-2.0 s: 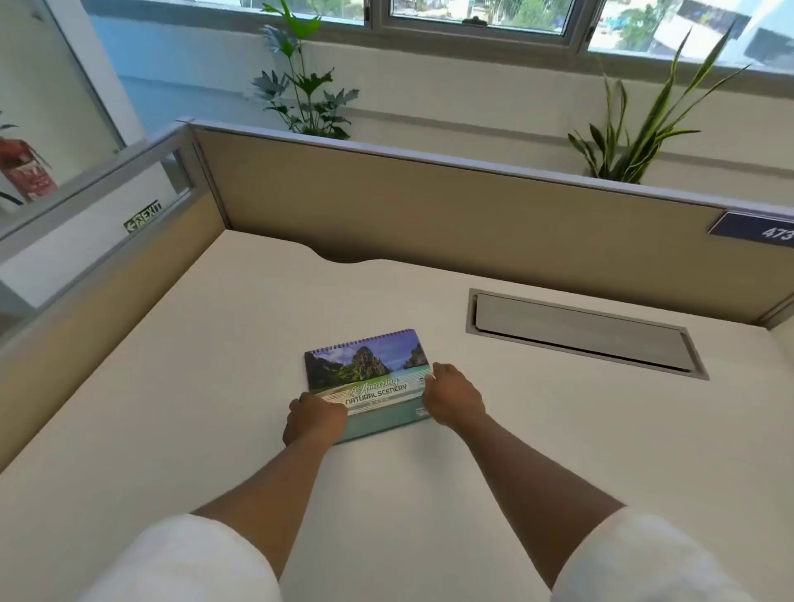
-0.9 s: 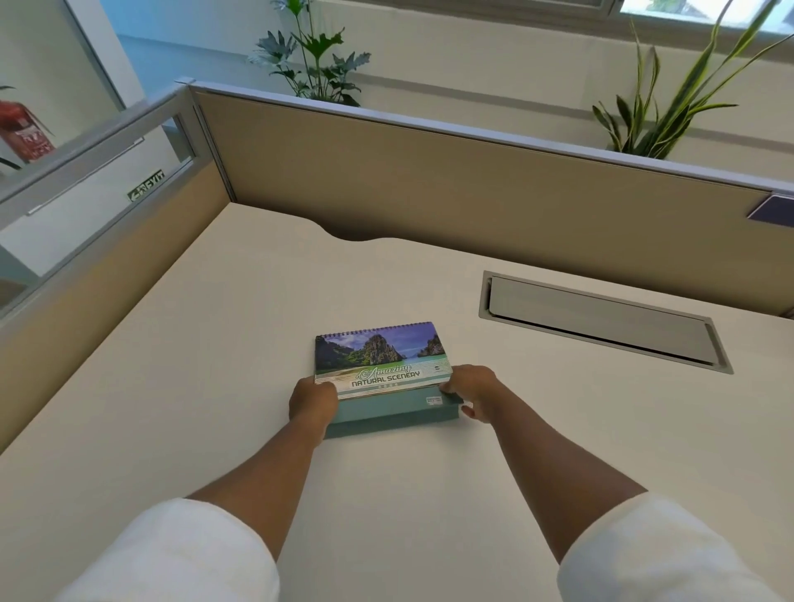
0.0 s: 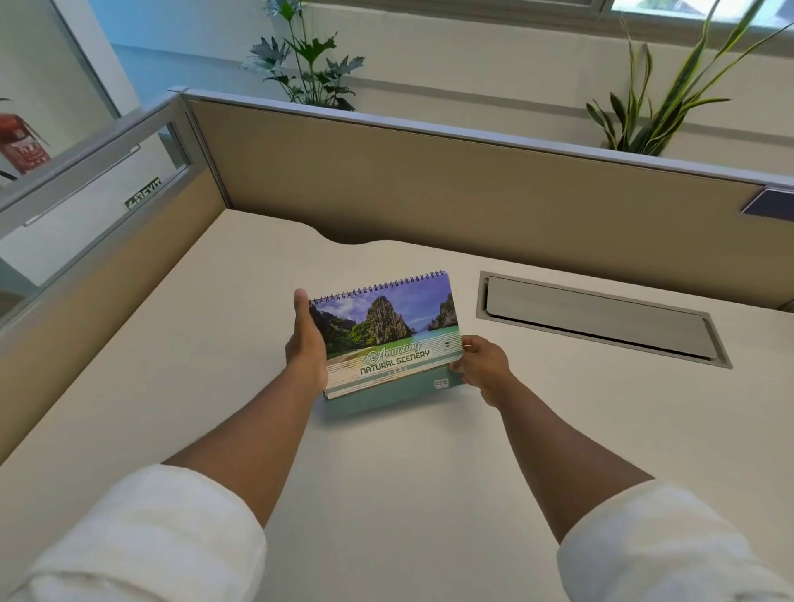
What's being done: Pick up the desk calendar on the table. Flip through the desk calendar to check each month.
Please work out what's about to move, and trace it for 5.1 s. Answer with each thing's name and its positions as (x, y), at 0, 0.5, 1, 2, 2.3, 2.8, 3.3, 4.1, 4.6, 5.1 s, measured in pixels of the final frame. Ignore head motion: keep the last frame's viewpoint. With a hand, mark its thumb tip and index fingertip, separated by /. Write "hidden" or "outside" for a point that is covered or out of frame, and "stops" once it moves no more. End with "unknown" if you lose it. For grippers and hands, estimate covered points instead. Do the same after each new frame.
spiral-bound desk calendar: (387, 340) (389, 336) (393, 343) (390, 344) (390, 345) (389, 345) (395, 355) stops
left hand: (299, 287)/(329, 319) (316, 294)/(330, 323) (320, 304)/(335, 332) (293, 345)/(327, 360) (297, 354)/(323, 363) (299, 373)/(320, 370) (305, 374)/(321, 373) (332, 376)/(323, 371) (330, 375)/(316, 370) (322, 371)/(331, 373)
right hand: (457, 368)/(453, 347) (463, 357)/(444, 338) (459, 362)/(446, 352) (452, 369)/(461, 364) (458, 368)/(468, 365) (451, 376)/(460, 375) (477, 313)/(441, 336) (486, 283)/(459, 296) (466, 332)/(467, 334) (457, 341)/(462, 354)

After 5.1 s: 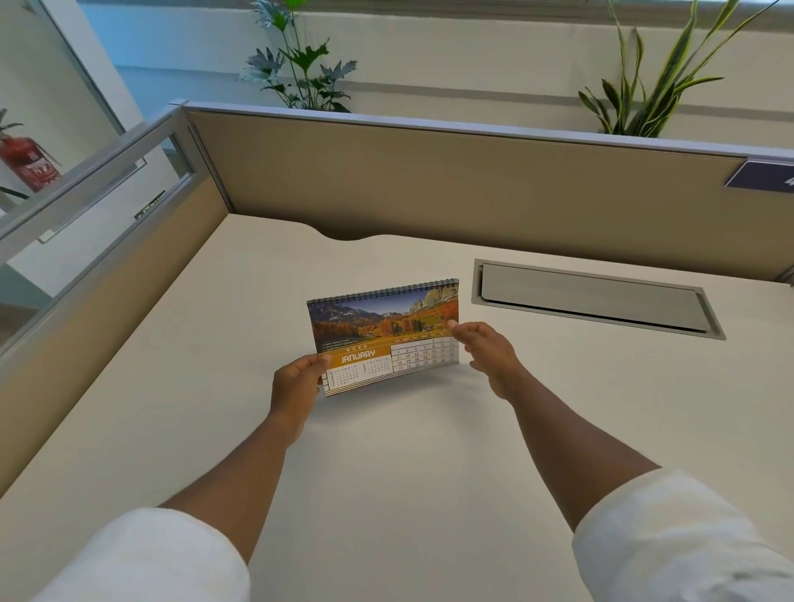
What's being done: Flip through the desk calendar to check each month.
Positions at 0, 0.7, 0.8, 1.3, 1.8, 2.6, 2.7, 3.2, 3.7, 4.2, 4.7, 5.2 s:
left hand: (323, 355)/(331, 357) (319, 355)/(316, 350) (326, 356)/(316, 346) (333, 355)/(318, 347) (331, 355)/(329, 359) (311, 348)/(334, 356) (311, 350)/(335, 358) (315, 363)/(314, 352) (328, 355)/(318, 348) (332, 357)/(322, 358) (329, 362)/(316, 354) (293, 351)/(317, 357)
right hand: (449, 321)/(455, 335) (509, 256)/(438, 288) (513, 247)/(441, 267) (511, 254)/(460, 274) (467, 309)/(466, 312) (451, 321)/(456, 331) (454, 319)/(452, 332) (495, 264)/(438, 290) (493, 245)/(445, 259) (481, 281)/(460, 294) (459, 326)/(457, 326) (466, 312)/(451, 336)

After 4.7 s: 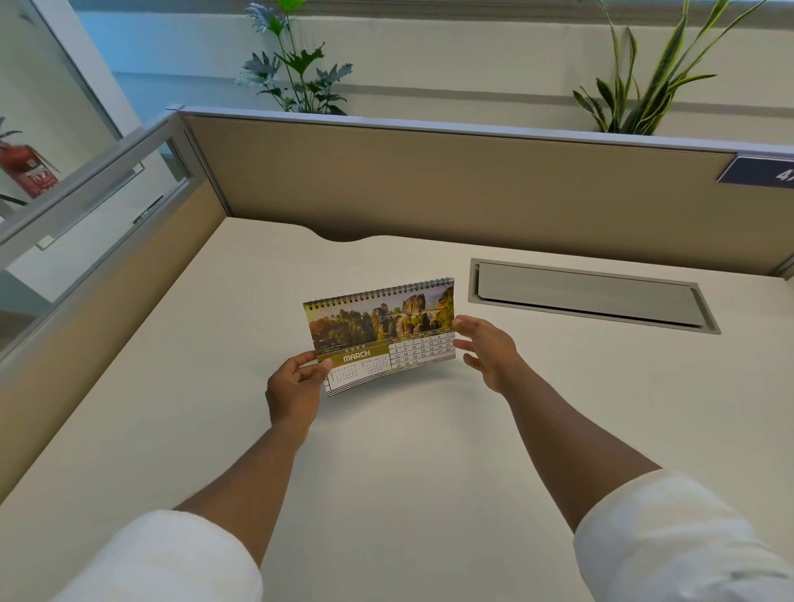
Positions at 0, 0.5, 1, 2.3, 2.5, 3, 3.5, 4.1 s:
left hand: (326, 361)/(314, 354) (290, 351)/(315, 357) (313, 352)/(319, 353) (331, 363)/(308, 350) (322, 359)/(313, 354) (311, 358)/(318, 357) (319, 363)/(313, 356) (321, 367)/(317, 361)
right hand: (455, 324)/(453, 324) (461, 310)/(447, 334) (489, 262)/(437, 296) (453, 322)/(454, 322) (450, 324)/(452, 323) (450, 332)/(465, 330) (446, 333)/(457, 329) (495, 264)/(439, 292)

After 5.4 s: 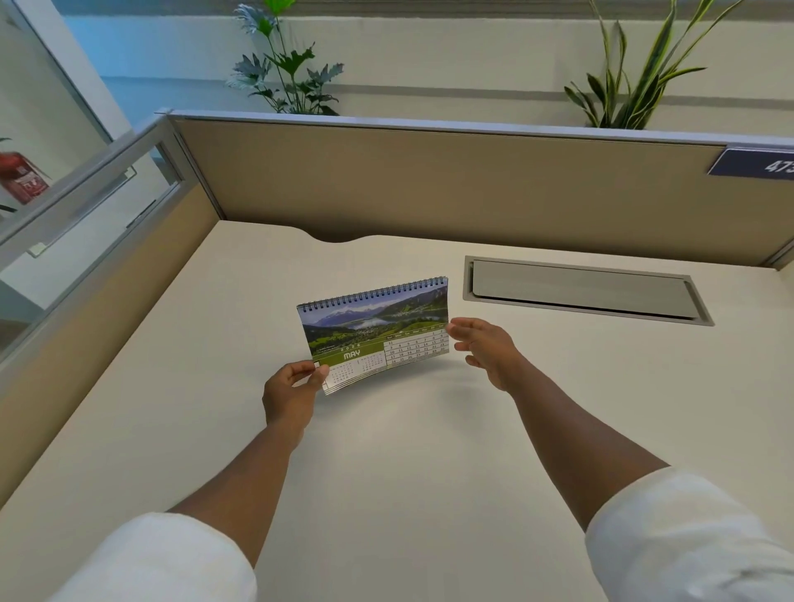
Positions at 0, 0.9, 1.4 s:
left hand: (323, 367)/(314, 364) (295, 361)/(315, 365) (301, 363)/(309, 349)
right hand: (447, 326)/(449, 326) (442, 324)/(434, 338) (493, 260)/(434, 289)

